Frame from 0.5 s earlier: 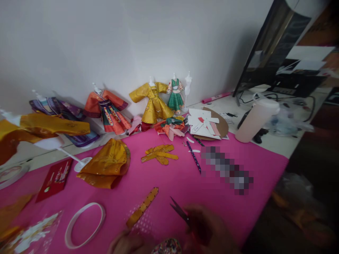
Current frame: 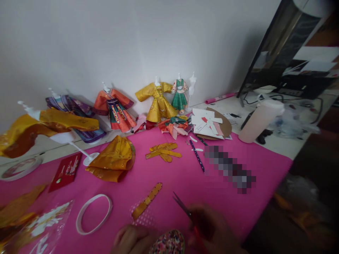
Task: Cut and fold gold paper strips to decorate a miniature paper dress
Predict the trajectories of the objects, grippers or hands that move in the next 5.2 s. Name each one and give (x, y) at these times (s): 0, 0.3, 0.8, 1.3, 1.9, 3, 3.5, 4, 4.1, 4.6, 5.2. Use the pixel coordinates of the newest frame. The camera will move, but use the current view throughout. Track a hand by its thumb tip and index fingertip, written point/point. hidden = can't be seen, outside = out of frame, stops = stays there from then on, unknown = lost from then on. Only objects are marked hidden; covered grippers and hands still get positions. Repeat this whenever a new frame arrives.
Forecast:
red-handled scissors: (191, 217) (191, 217) (193, 229) (193, 237) (192, 247) (191, 246) (191, 221) (189, 197) (190, 196) (189, 197) (183, 202)
gold paper strip decorated with beads: (148, 200) (148, 200) (148, 200) (148, 200) (148, 200) (148, 200) (148, 200) (148, 200) (148, 200) (150, 203) (145, 212)
right hand: (188, 242)/(184, 216) (186, 243)/(183, 217) (208, 239)/(191, 234) unknown

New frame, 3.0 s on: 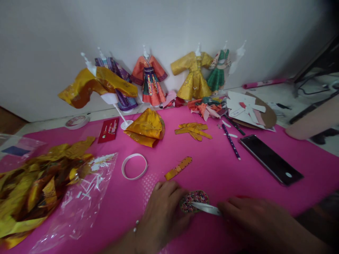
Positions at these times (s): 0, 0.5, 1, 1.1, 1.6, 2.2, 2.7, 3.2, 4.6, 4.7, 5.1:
red-handled scissors: (219, 212) (221, 193) (216, 174) (217, 173) (217, 174) (210, 177) (204, 178) stops
gold paper strip decorated with beads: (179, 168) (179, 168) (179, 168) (179, 168) (181, 168) (177, 174) stops
left hand: (190, 210)/(191, 197) (188, 210)/(190, 200) (188, 212)/(189, 193) (181, 200)/(185, 187) (182, 194)/(185, 183) (182, 195)/(185, 188) (185, 197)/(187, 192) stops
right hand: (242, 218)/(227, 221) (233, 200)/(222, 198) (227, 181)/(220, 181) (226, 181)/(218, 178) (227, 182)/(217, 178) (221, 183)/(212, 181) (217, 184)/(207, 183) stops

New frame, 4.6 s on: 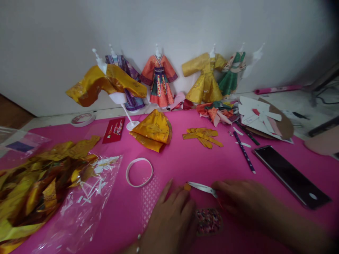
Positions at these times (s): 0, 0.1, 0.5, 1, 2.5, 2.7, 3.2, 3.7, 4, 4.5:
red-handled scissors: (215, 193) (214, 192) (214, 192) (215, 192) (214, 192) (214, 192) (214, 192) (230, 197) stops
left hand: (196, 213)/(197, 208) (195, 214)/(197, 208) (196, 215)/(198, 209) (196, 214)/(197, 208) (195, 214)/(198, 209) (195, 214)/(197, 209) (195, 214)/(198, 209) (194, 213)/(200, 206) (194, 215)/(201, 208) (197, 222)/(204, 212)
right hand: (227, 199)/(219, 200) (226, 198)/(219, 200) (226, 198)/(218, 198) (227, 198)/(219, 199) (226, 199)/(219, 200) (227, 199)/(220, 201) (227, 199)/(219, 201) (243, 209)/(227, 198) (239, 211)/(225, 199) (240, 209)/(227, 197)

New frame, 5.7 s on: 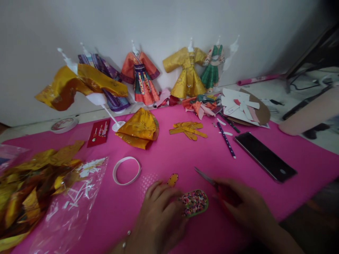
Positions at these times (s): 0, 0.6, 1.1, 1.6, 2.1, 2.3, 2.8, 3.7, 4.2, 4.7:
red-handled scissors: (216, 185) (216, 185) (216, 187) (220, 210) (218, 212) (218, 211) (218, 210) (208, 184) (202, 181) (201, 181)
left hand: (184, 210)/(189, 209) (181, 208)/(193, 207) (184, 208)/(193, 205) (183, 207)/(189, 205) (184, 208)/(190, 204) (184, 208)/(189, 206) (184, 209)/(189, 205) (189, 224)/(191, 211) (179, 204)/(179, 203) (179, 206)/(179, 203)
right hand: (221, 192)/(214, 182) (221, 192)/(214, 183) (221, 194)/(212, 185) (238, 222)/(225, 221) (234, 221)/(228, 225) (232, 220)/(227, 225) (234, 217)/(224, 220) (219, 191)/(208, 187) (213, 188)/(204, 186) (210, 187)/(204, 186)

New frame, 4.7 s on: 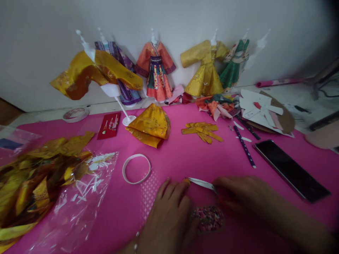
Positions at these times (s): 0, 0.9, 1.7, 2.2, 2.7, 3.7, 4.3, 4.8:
red-handled scissors: (214, 188) (214, 188) (228, 184) (233, 188) (234, 189) stops
left hand: (193, 214)/(192, 210) (193, 214)/(193, 209) (191, 213)/(193, 208) (198, 229)/(203, 218) (202, 223)/(203, 226) (203, 232)/(216, 229) (198, 224)/(207, 221) (201, 225)/(210, 225)
right hand: (225, 195)/(218, 194) (225, 195)/(218, 194) (237, 197)/(226, 188) (237, 199)/(232, 188) stops

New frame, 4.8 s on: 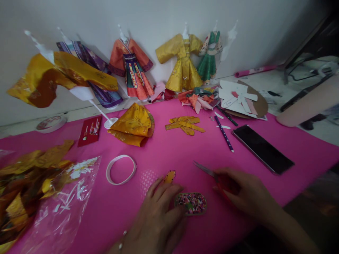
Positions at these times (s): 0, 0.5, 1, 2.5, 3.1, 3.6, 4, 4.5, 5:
red-handled scissors: (216, 176) (217, 179) (219, 197) (218, 212) (220, 211) (219, 213) (220, 212) (222, 211) (219, 212)
left hand: (183, 212)/(190, 211) (181, 212)/(189, 212) (182, 212)/(186, 214) (183, 211)/(191, 209) (182, 211)/(189, 207) (182, 211)/(190, 208) (179, 211)/(188, 200) (180, 206)/(186, 194) (180, 206)/(185, 192)
right hand: (219, 184)/(214, 175) (222, 185)/(213, 178) (234, 211)/(220, 206) (235, 221)/(225, 225) (237, 220)/(228, 226) (237, 220)/(226, 223) (238, 219)/(224, 222) (239, 220)/(226, 222) (239, 220)/(221, 219)

